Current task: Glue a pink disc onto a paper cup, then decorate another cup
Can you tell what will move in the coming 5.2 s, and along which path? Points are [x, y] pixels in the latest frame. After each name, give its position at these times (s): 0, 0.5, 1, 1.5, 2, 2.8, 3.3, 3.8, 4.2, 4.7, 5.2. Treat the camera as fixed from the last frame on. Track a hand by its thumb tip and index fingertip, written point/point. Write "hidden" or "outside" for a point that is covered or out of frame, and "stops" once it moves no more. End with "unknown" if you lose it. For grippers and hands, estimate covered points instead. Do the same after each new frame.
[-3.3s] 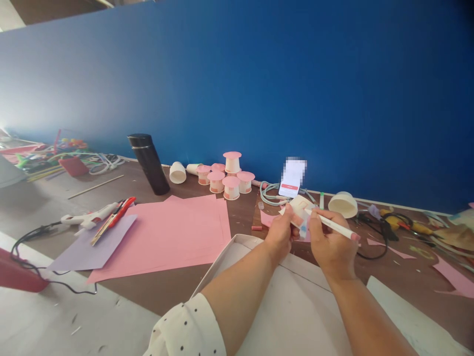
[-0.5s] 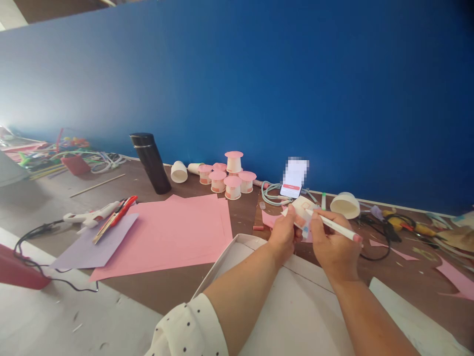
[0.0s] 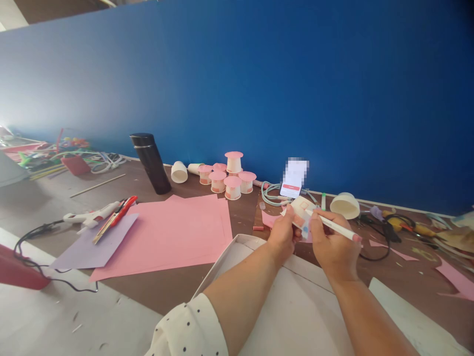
left hand: [290, 201]/[297, 219] [290, 201]/[296, 216] [300, 209]/[296, 214] [305, 211]/[295, 213] [305, 212]/[295, 213] [305, 213]/[297, 214] [305, 213]/[296, 215] [304, 212]/[294, 216] [305, 213]/[294, 216] [303, 212]/[294, 215] [296, 211]/[288, 215]

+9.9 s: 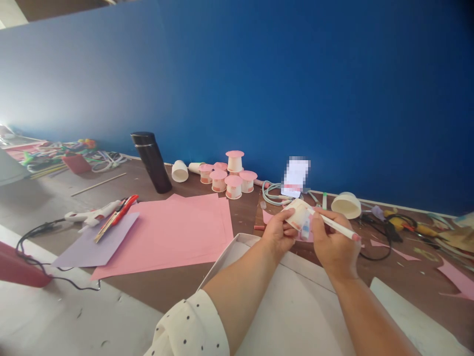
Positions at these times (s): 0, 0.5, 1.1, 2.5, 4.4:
white paper cup: [299, 215] [299, 215] [297, 213] [283, 206] hidden
white marker with pink end: [335, 225] [335, 225] [347, 222] [368, 226] hidden
right hand: [317, 215]/[316, 211] [317, 215]/[316, 211] [336, 209]/[340, 203] [360, 213]/[359, 205] [303, 228]/[310, 227]

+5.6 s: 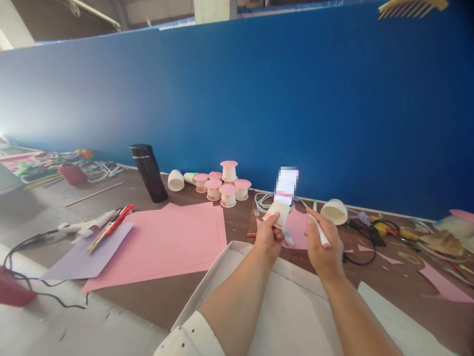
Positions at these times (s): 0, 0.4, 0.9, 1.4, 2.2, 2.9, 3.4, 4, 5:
left hand: [279, 213]/[275, 216] [281, 213]/[277, 217] [285, 215]/[280, 220] [286, 216]/[281, 221] stops
right hand: [311, 221]/[308, 210] [304, 222]/[307, 214] [301, 223]/[304, 217] [300, 223]/[303, 218] [300, 222]/[303, 217] [300, 222]/[303, 218] stops

